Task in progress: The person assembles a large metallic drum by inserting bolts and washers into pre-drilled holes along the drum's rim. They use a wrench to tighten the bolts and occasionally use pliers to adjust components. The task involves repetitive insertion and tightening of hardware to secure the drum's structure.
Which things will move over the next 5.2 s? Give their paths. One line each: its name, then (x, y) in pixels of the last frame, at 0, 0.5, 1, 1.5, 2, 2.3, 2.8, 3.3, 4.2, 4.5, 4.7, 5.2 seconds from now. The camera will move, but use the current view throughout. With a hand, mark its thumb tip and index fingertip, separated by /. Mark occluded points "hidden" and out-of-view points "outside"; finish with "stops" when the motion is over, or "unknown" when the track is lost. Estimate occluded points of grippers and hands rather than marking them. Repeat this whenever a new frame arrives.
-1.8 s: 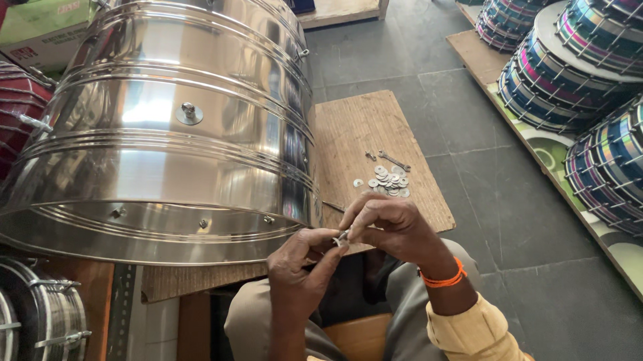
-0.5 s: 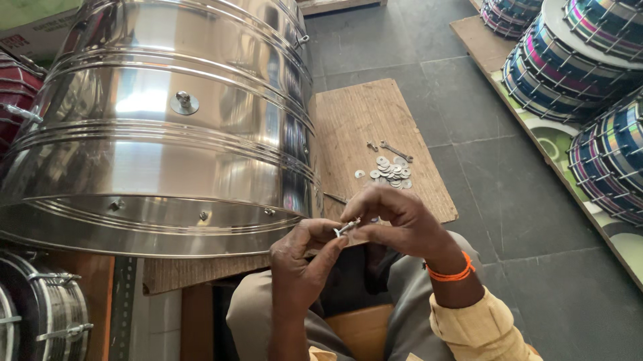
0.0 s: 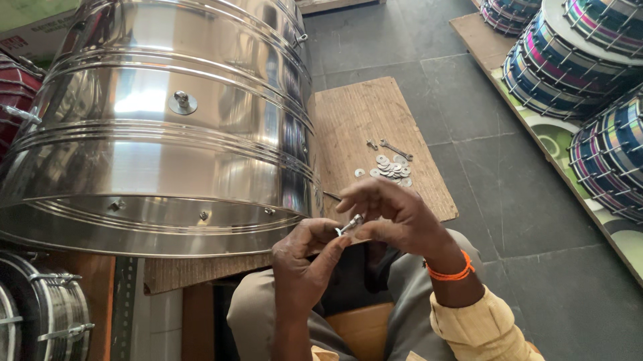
metal eye bolt lug: (353, 223) (351, 225) (349, 229) (349, 229) hidden hidden hidden (379, 163) (395, 196) (376, 201) (367, 200) (358, 202)
short screw with washer: (339, 232) (340, 232) (340, 234) (341, 231) hidden hidden hidden hidden (365, 199) (360, 199) (357, 196) (353, 208)
flat metal washer: hidden hidden hidden hidden hidden hidden hidden (375, 166) (404, 196) (383, 201) hidden hidden
left hand: (345, 236)/(338, 228) (345, 238)/(339, 231) (345, 239)/(340, 233) (345, 237)/(341, 229) (248, 228)/(252, 221) (239, 240)/(247, 242) (255, 236)/(256, 247) (271, 224)/(278, 223) (358, 200)/(362, 205) (355, 199)/(357, 207) (358, 200)/(355, 199) (364, 206)/(356, 202)
right hand: (359, 224)/(353, 213) (360, 224)/(352, 215) (359, 226)/(349, 218) (352, 227)/(348, 223) (392, 134)/(385, 132) (380, 142)/(379, 140) (376, 165)/(369, 161) (376, 166)/(380, 163) (408, 198)/(398, 184) (385, 206)/(383, 197) (374, 204)/(376, 196) (363, 205)/(360, 199)

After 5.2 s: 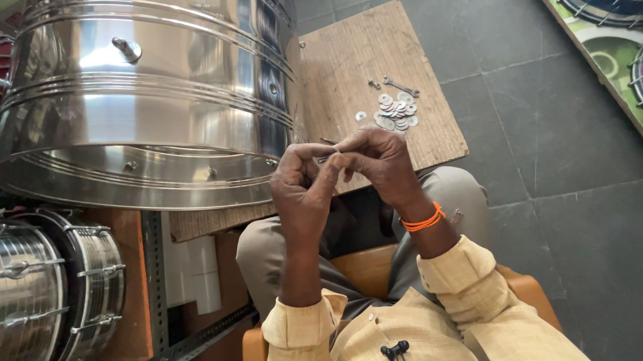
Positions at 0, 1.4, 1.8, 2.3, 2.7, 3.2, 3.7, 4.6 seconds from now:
large steel drum shell: (151, 95) (151, 95) (151, 95) (162, 67) (155, 60) (153, 61) (151, 60) (166, 71)
metal eye bolt lug: (338, 151) (275, 96) (271, 94) (278, 103) stops
short screw with washer: (325, 157) (254, 196) hidden hidden hidden hidden hidden hidden
left hand: (336, 155)/(329, 151) (258, 204)/(262, 191) (247, 189)/(249, 184) (254, 155)/(250, 140) (284, 133)/(280, 108) (278, 124)/(278, 103) (257, 129)/(268, 104) (253, 130)/(271, 109)
right hand: (342, 154)/(340, 148) (281, 100)/(276, 90) (278, 97)/(273, 89) (282, 105)/(283, 99) (284, 110)/(275, 97) stops

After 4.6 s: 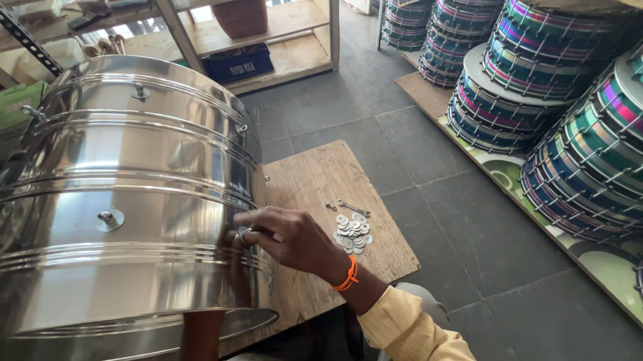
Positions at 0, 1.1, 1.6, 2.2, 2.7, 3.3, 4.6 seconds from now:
large steel drum shell: (131, 206) (131, 213) (69, 250) (52, 278) (35, 286) (51, 263) outside
left hand: (216, 256)/(236, 231) (223, 255)/(238, 237) (248, 247)/(240, 232) (245, 250)/(244, 233) (244, 252)/(238, 234) (251, 246)/(247, 231) (243, 253)/(238, 239)
right hand: (248, 238)/(241, 226) (248, 241)/(249, 234) (257, 228)/(265, 230) (252, 233)/(252, 226) (249, 232)/(267, 234) (253, 239)/(254, 229) (252, 240)/(251, 232)

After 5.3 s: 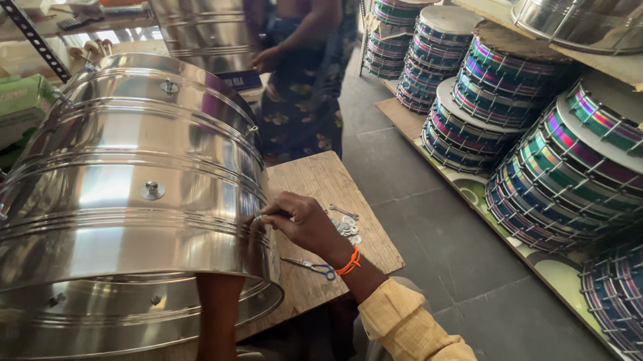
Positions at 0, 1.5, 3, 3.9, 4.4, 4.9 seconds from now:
large steel drum shell: (136, 199) (149, 195) (144, 203) (146, 201) stops
metal eye bolt lug: (260, 218) (261, 223) (275, 215) (277, 213) (281, 208) (283, 207)
left hand: (248, 234)/(245, 220) (253, 230)/(251, 219) (265, 238)/(259, 217) (286, 260)/(261, 219) (290, 257)/(266, 217) (294, 257)/(270, 218)
right hand: (265, 221)/(266, 214) (266, 222)/(268, 216) (275, 214)/(283, 217) (277, 216)/(288, 216) (279, 214)/(288, 208) (279, 206)/(288, 210)

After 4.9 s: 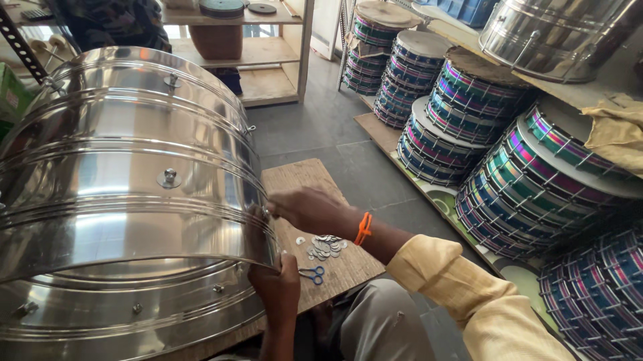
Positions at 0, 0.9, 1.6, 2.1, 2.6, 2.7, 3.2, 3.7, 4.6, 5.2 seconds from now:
large steel drum shell: (136, 197) (112, 209) (93, 254) (97, 238) (155, 192) (170, 186) (145, 190) (137, 209) stops
metal eye bolt lug: (269, 211) (267, 212) (274, 196) (258, 261) stops
metal eye bolt lug: hidden hidden hidden (293, 209) hidden hidden hidden (306, 195) (271, 321) (275, 306)
left hand: (283, 258)/(260, 219) (284, 255)/(256, 218) (285, 249)/(264, 224) (284, 249)/(264, 252) (261, 265)/(243, 258) (256, 260)/(242, 250) (143, 277)/(148, 275) (223, 289)/(229, 296) (280, 328)/(268, 310) (277, 321)/(267, 306)
right hand: (270, 207)/(278, 212) (278, 218)/(268, 209) (265, 200)/(279, 205) (291, 185)/(290, 194) (310, 218)/(308, 206) (309, 221)/(303, 207) (312, 215)/(302, 208) (306, 200)/(302, 194) (281, 312)/(279, 308) (285, 306)/(279, 298)

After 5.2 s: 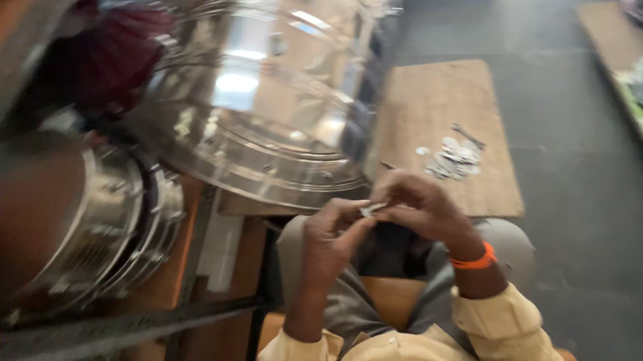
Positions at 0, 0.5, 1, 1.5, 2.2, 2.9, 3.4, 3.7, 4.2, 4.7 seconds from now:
metal eye bolt lug: (375, 208) (398, 209) (394, 210) (385, 204) (389, 196) (390, 197) (398, 193) (433, 184) (436, 185) (432, 190)
short screw with washer: (365, 212) (386, 217) (387, 213) (378, 204) (378, 201) (384, 198) (393, 194) (430, 186) (432, 185) (427, 192)
left hand: (371, 220)/(366, 204) (387, 227)/(383, 211) (388, 221)/(385, 208) (384, 211)/(382, 201) (382, 206)/(380, 195) (387, 205)/(384, 193) (400, 199)/(396, 189) (433, 189)/(430, 178) (435, 189)/(436, 185) (424, 192)/(429, 191)
right hand: (383, 211)/(380, 202) (408, 211)/(404, 198) (403, 202)/(401, 202) (392, 203)/(390, 202) (393, 203)/(390, 187) (399, 198)/(400, 192) (412, 195)/(412, 187) (438, 184)/(440, 177) (440, 184)/(443, 181) (437, 187)/(436, 184)

